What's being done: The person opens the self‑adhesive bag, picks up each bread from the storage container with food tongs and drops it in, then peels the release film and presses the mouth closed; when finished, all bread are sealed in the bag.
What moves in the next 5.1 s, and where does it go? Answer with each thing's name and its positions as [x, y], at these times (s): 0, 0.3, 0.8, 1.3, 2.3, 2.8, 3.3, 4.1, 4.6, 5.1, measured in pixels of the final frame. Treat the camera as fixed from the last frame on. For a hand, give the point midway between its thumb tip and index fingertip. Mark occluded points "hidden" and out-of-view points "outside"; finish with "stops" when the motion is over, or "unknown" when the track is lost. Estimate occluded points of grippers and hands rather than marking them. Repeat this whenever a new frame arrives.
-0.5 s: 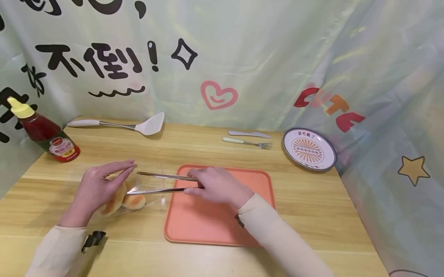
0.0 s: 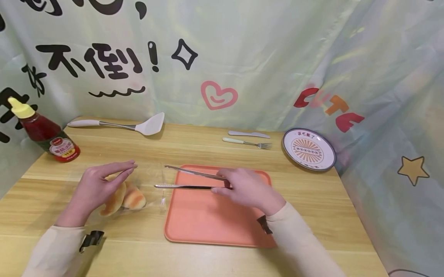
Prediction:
metal food tongs: [205, 181] [223, 181] [251, 183] [278, 188] [316, 205] [323, 214] [323, 216] [320, 219] stops
right hand: [219, 187] [237, 187] [266, 195] [291, 199] [322, 212] [332, 219] [329, 222] [327, 228] [337, 211] [283, 195]

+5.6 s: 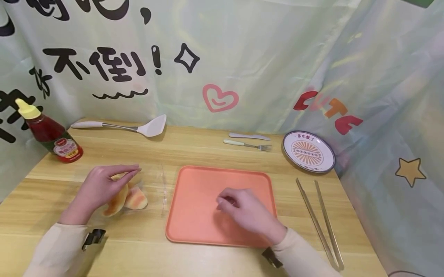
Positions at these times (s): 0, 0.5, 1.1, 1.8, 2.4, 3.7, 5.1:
clear self-adhesive plastic bag: [128, 192] [129, 191] [128, 191] [128, 192] [130, 191] [174, 178] [217, 181]
large croissant bread: [137, 199] [137, 199] [137, 199] [137, 199] [138, 195] [176, 165] [213, 179]
small oblong bread roll: [117, 202] [117, 202] [117, 202] [117, 202] [119, 201] [170, 187] [219, 201]
left hand: [138, 173] [139, 172] [139, 173] [139, 173] [135, 171] [150, 155] [197, 178]
right hand: [220, 204] [174, 221] [141, 221] [139, 216] [141, 208] [192, 159] [231, 159]

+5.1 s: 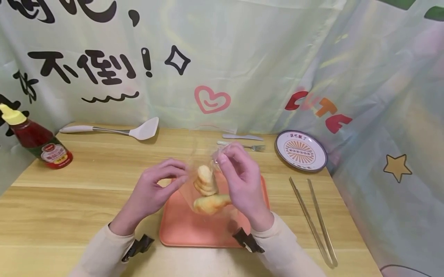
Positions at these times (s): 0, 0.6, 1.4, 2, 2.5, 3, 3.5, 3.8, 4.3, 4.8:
clear self-adhesive plastic bag: [210, 183] [216, 169] [221, 171] [222, 174] [220, 174] [216, 173] [204, 180] stops
large croissant bread: [205, 181] [218, 176] [223, 180] [223, 183] [220, 183] [210, 183] [205, 187] stops
small oblong bread roll: [212, 203] [210, 193] [213, 198] [212, 202] [210, 202] [200, 202] [199, 206] stops
left hand: [189, 180] [171, 160] [181, 158] [188, 153] [195, 150] [197, 145] stops
right hand: [223, 161] [259, 150] [268, 154] [272, 157] [272, 155] [269, 140] [199, 142] [197, 141] [201, 141] [207, 135]

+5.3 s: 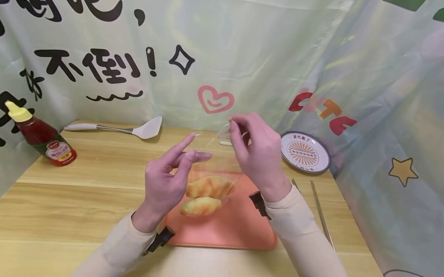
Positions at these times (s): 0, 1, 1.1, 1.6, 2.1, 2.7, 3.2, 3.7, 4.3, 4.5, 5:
clear self-adhesive plastic bag: [214, 174] [214, 171] [214, 170] [212, 172] [214, 173] [214, 173] [213, 173] [208, 172] [200, 172] stops
large croissant bread: [210, 187] [206, 183] [205, 183] [204, 186] [206, 186] [205, 187] [204, 187] [199, 185] [195, 188] [195, 185] [193, 185]
small oblong bread roll: [201, 206] [194, 200] [192, 199] [191, 202] [194, 204] [194, 205] [194, 207] [189, 204] [187, 208] [187, 206] [186, 204]
thin clear release film strip: [221, 135] [253, 124] [257, 123] [276, 124] [292, 125] [309, 131] [313, 132] [310, 132] [318, 135] [316, 142] [307, 167]
left hand: [200, 146] [189, 145] [187, 144] [184, 146] [185, 146] [181, 147] [180, 147] [177, 145] stops
right hand: [237, 122] [290, 111] [295, 111] [317, 110] [338, 111] [359, 116] [362, 118] [352, 122] [351, 123] [339, 128] [317, 150]

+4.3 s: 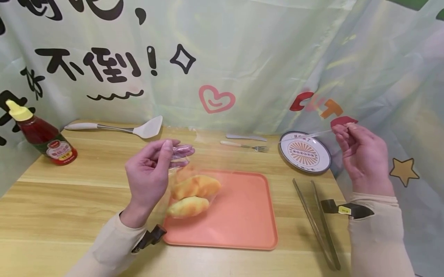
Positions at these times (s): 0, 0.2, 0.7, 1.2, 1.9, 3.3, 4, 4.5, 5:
clear self-adhesive plastic bag: [201, 171] [200, 169] [199, 170] [199, 170] [202, 173] [214, 178] [225, 180] stops
large croissant bread: [196, 187] [197, 184] [195, 183] [195, 184] [196, 186] [206, 190] [224, 189] [227, 190] [227, 193]
small oblong bread roll: [189, 207] [189, 204] [187, 203] [187, 203] [187, 208] [196, 209] [215, 206] [218, 208] [217, 211]
thin clear release film strip: [319, 134] [317, 141] [308, 166] [290, 190] [284, 193] stops
left hand: [178, 144] [177, 143] [177, 143] [177, 143] [180, 147] [186, 150] [187, 151] stops
right hand: [352, 122] [340, 127] [318, 149] [296, 168] [282, 177] [265, 158] [278, 156] [284, 158] [284, 158]

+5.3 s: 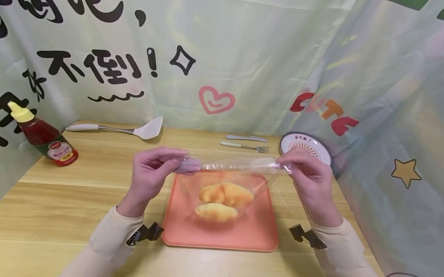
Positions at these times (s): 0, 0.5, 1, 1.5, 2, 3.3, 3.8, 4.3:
clear self-adhesive plastic bag: [225, 185] [227, 185] [225, 183] [225, 182] [223, 185] [214, 186] [210, 185] [208, 188]
large croissant bread: [226, 194] [228, 194] [225, 190] [226, 188] [224, 193] [211, 193] [210, 192] [208, 193]
small oblong bread roll: [216, 212] [218, 212] [215, 207] [215, 205] [213, 210] [201, 210] stops
left hand: [187, 158] [182, 159] [189, 154] [189, 159] [192, 159] [206, 159] [205, 161] [203, 164]
right hand: [286, 163] [289, 162] [284, 161] [283, 165] [285, 165] [245, 160] [213, 162] [220, 164]

